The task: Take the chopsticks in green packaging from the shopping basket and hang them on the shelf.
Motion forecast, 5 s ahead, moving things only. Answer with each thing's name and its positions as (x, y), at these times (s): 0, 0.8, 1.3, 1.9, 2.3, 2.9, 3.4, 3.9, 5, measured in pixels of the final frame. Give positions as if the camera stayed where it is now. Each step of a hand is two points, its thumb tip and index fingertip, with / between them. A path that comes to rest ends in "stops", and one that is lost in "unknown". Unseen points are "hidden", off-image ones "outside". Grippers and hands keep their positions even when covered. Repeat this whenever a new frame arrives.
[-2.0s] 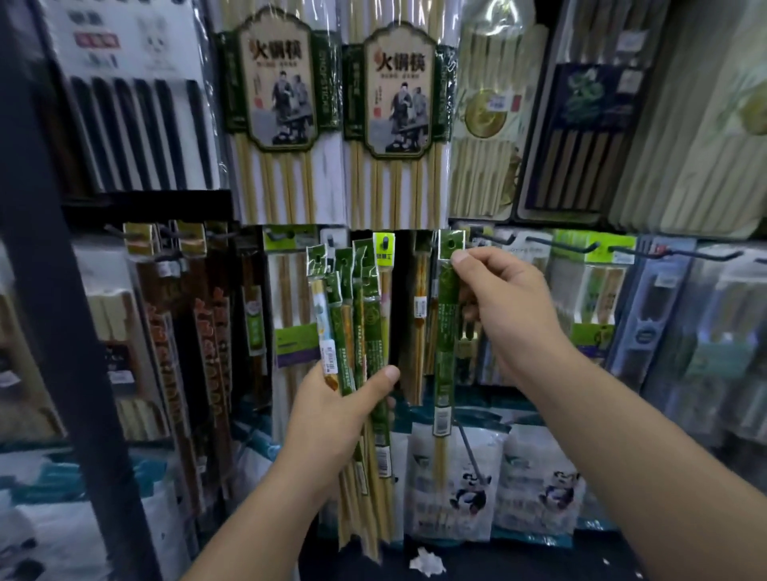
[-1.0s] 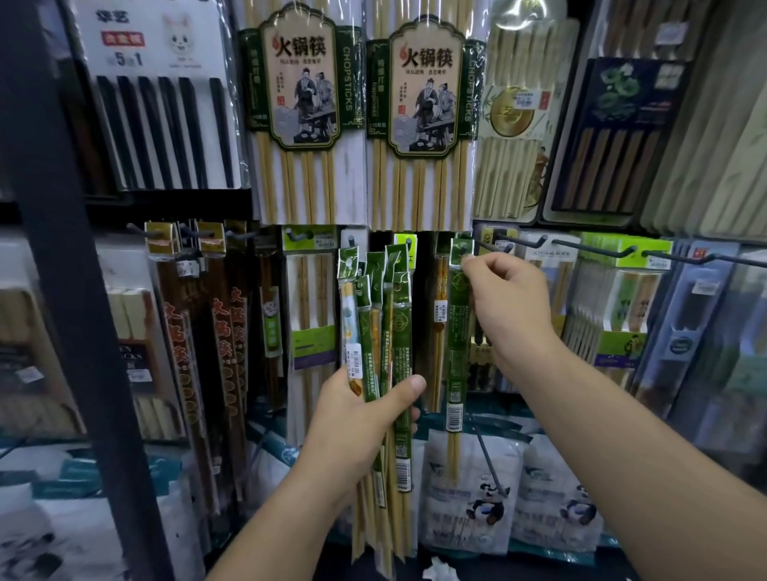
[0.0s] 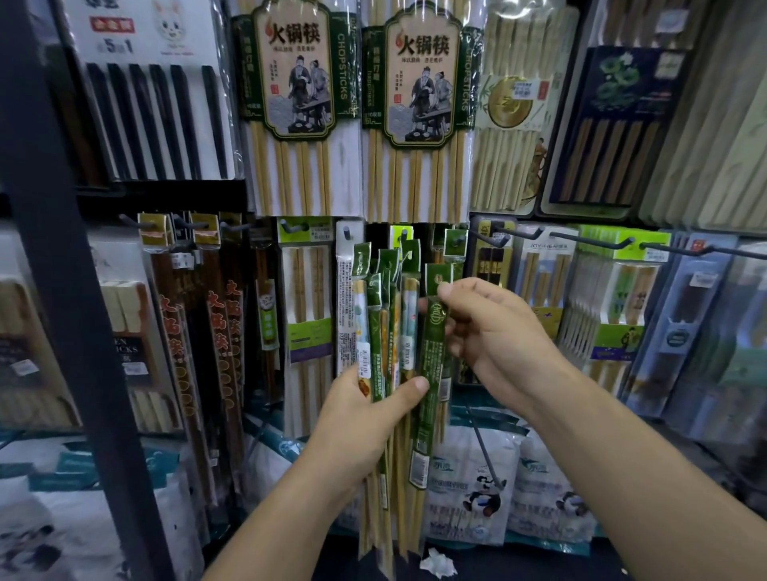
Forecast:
green chopstick pack, orange print: (427, 389) (444, 339) (443, 338) (441, 332) (443, 337) hidden hidden hidden hidden
green chopstick pack, blue print: (407, 365) (393, 364) (396, 362) (404, 363) (408, 373) (456, 344) (440, 330) hidden hidden
green chopstick pack: hidden hidden hidden hidden hidden hidden (403, 396) (440, 365) (440, 351)
green chopstick pack, orange print: hidden hidden hidden hidden hidden hidden (394, 378) (391, 378) (429, 378)
left hand: (425, 376)/(409, 361) (403, 378)/(396, 375) (404, 379)/(396, 373) (414, 379)/(404, 370) (419, 383)/(406, 369) (406, 373)/(401, 363) (415, 381)/(405, 369) (417, 372)/(403, 359) (419, 364)/(409, 362)
right hand: (440, 290)/(437, 299) (468, 242)/(452, 253) (476, 240)/(470, 267) (466, 239)/(447, 254) (430, 277)/(417, 301) (470, 243)/(461, 274) (467, 253)/(462, 276) (463, 245)/(447, 259) (455, 260)/(447, 273)

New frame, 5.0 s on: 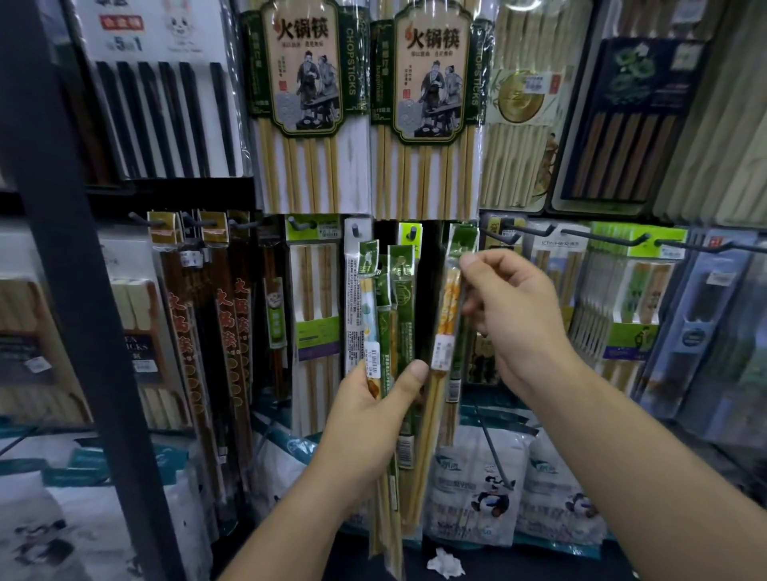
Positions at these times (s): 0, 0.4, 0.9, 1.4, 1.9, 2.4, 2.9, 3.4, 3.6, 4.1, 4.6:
bunch of green chopstick packs: (388, 393) (385, 393) (392, 395) (381, 393) (386, 397) (399, 392) (393, 395) (406, 394) (413, 397) (398, 389) (395, 403)
green chopstick pack, orange print: (439, 377) (461, 353) (446, 343) hidden hidden hidden hidden hidden hidden hidden hidden
green chopstick pack: (404, 377) (403, 377) (417, 385) (455, 354) (451, 343) (462, 344) hidden hidden hidden hidden hidden
green chopstick pack, orange print: hidden hidden hidden hidden hidden (416, 392) (468, 353) (460, 344) (460, 344) (460, 344) hidden
green chopstick pack, blue print: hidden hidden hidden (375, 378) (383, 380) (401, 380) (397, 377) (418, 379) (432, 379) (469, 353) (466, 343)
green chopstick pack: hidden hidden hidden hidden hidden hidden hidden hidden hidden (407, 371) (405, 403)
left hand: (428, 363)/(418, 361) (415, 360)/(391, 349) (433, 378)/(433, 376) (419, 363)/(412, 375) (402, 359)/(407, 378) (422, 364)/(432, 365) (418, 358)/(421, 367) (423, 365)/(427, 378) (433, 366)/(439, 371) (414, 360)/(427, 366) (416, 360)/(431, 369)
right hand: (465, 258)/(457, 270) (475, 242)/(472, 273) (430, 275)/(423, 293) (480, 241)/(471, 269) (475, 250)/(473, 271) (420, 299)/(420, 313) (478, 238)/(466, 269) (474, 259)/(477, 277) (451, 273)/(442, 302) (482, 243)/(486, 283) (474, 251)/(474, 285)

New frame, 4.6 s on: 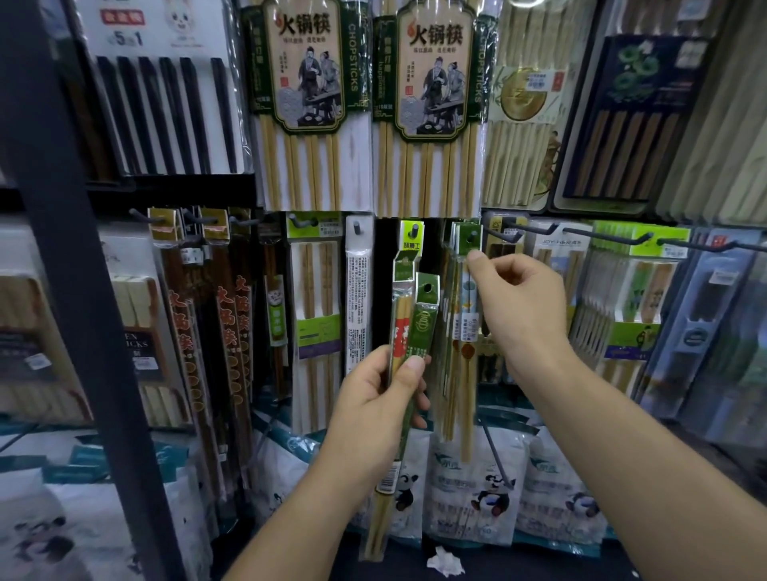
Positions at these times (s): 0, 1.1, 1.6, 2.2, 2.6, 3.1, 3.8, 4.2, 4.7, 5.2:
green chopstick pack: (406, 401) (445, 347) (458, 339) hidden hidden hidden hidden hidden hidden hidden
green chopstick pack, red label: (393, 395) (398, 395) (399, 384) (453, 353) (452, 352) (451, 336) (445, 323) stops
left hand: (418, 358)/(433, 367) (415, 351)/(440, 357) (412, 351)/(443, 373) (468, 328)/(472, 310) (466, 334)/(463, 318) (475, 282)/(440, 256) (454, 261)/(440, 244) (463, 271)/(449, 256) (456, 231)/(441, 235) (449, 288)/(444, 280)
right hand: (477, 249)/(476, 283) (488, 228)/(480, 271) (484, 244)/(476, 260) (483, 235)/(467, 262) (479, 242)/(472, 274) (481, 272)/(473, 255) (464, 261)/(446, 246) (463, 277)/(447, 263) (467, 236)/(454, 235) (463, 289)/(451, 271)

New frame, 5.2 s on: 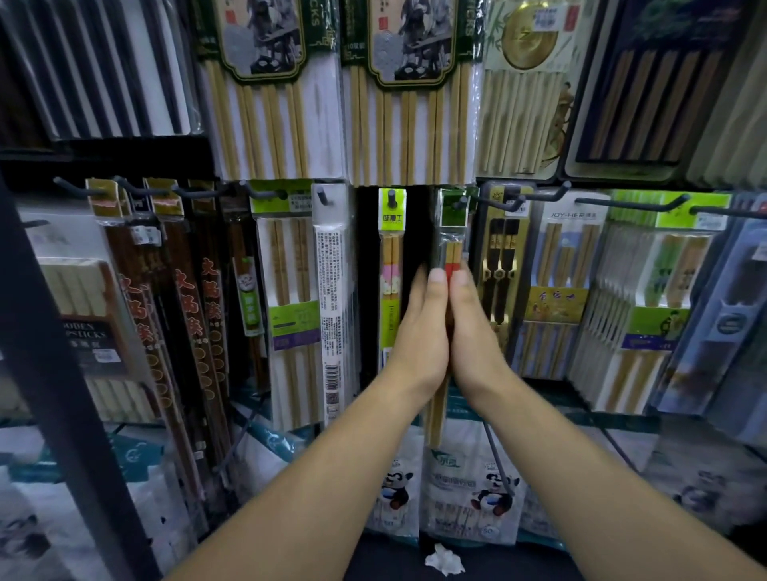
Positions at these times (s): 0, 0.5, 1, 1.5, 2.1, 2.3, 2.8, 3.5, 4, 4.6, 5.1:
left hand: (439, 268)/(437, 261) (436, 416)/(414, 371) outside outside outside outside outside outside outside outside outside
right hand: (454, 269)/(444, 250) (477, 384)/(467, 358) outside outside outside outside outside outside outside outside outside

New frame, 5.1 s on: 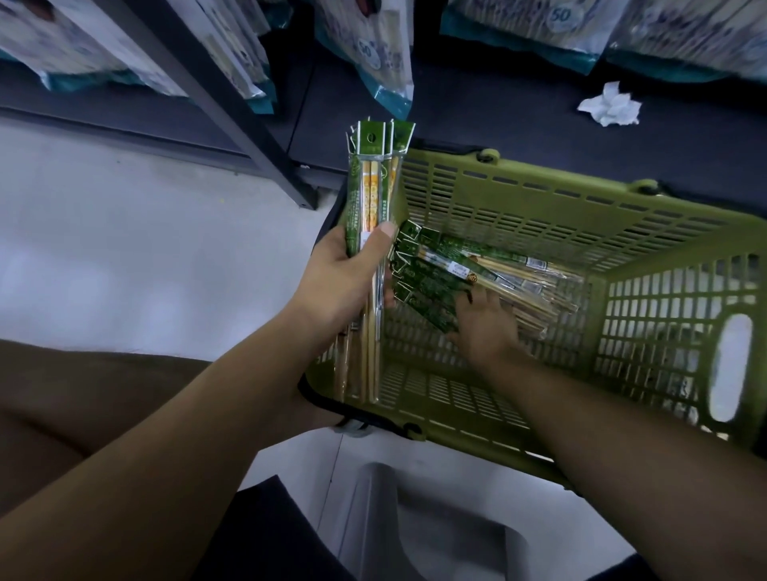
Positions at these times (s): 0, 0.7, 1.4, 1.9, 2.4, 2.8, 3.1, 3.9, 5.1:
bundle of green chopstick packs: (366, 264) (367, 263) (467, 212) hidden hidden hidden hidden hidden hidden
left hand: (388, 224)/(386, 237) (397, 238)/(387, 236) (512, 138)/(515, 136) unknown
right hand: (449, 336)/(462, 292) (450, 317)/(452, 307) (486, 231)/(503, 210) unknown

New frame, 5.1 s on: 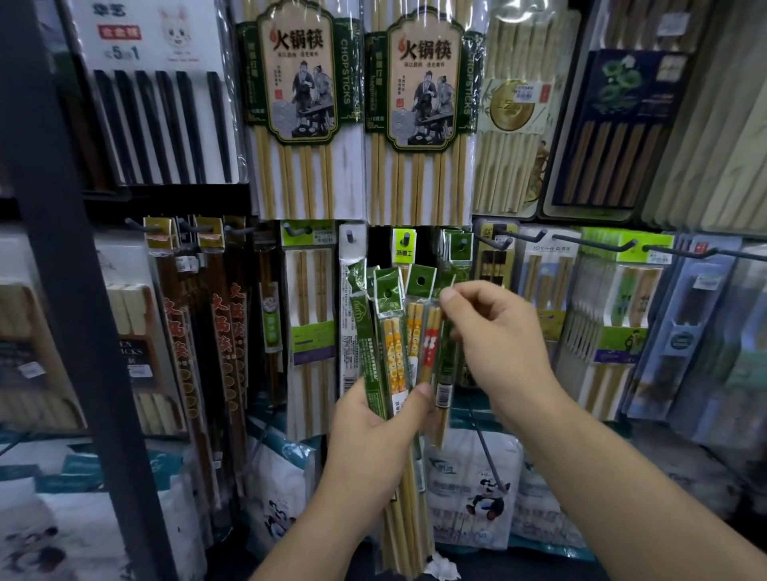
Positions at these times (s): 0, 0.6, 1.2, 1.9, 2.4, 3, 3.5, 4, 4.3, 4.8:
bundle of green chopstick packs: (395, 413) (390, 413) (394, 418) (394, 416) (439, 413) (444, 405) (447, 409) (432, 404) (438, 407) (443, 404)
green chopstick pack, red label: (425, 383) (454, 353) (459, 342) (459, 342) (488, 304) stops
green chopstick pack, orange print: (412, 377) (407, 383) (412, 385) (414, 384) (479, 378) (515, 349) (503, 333) (503, 333) (503, 333) hidden
green chopstick pack: hidden hidden hidden hidden hidden (458, 391) (468, 394) (509, 344) (506, 344) (501, 329)
green chopstick pack, orange print: (399, 407) (391, 407) (395, 409) (395, 407) (444, 403) (444, 394) (449, 397) (435, 392) (443, 395) (473, 405)
left hand: (423, 383)/(425, 371) (416, 381)/(411, 382) (422, 386)/(414, 390) (420, 388)/(414, 391) (472, 381)/(473, 372) (472, 374)/(469, 371) (480, 385)/(473, 374) (464, 373)/(452, 380) (457, 361)/(451, 373) (477, 376)/(473, 372)
right hand: (446, 290)/(435, 303) (471, 245)/(463, 277) (478, 237)/(473, 279) (479, 247)/(471, 265) (493, 276)/(483, 293) (512, 251)/(506, 272) (483, 291)/(474, 304) (520, 244)/(510, 273) (515, 244)/(513, 274) (481, 287)/(474, 314)

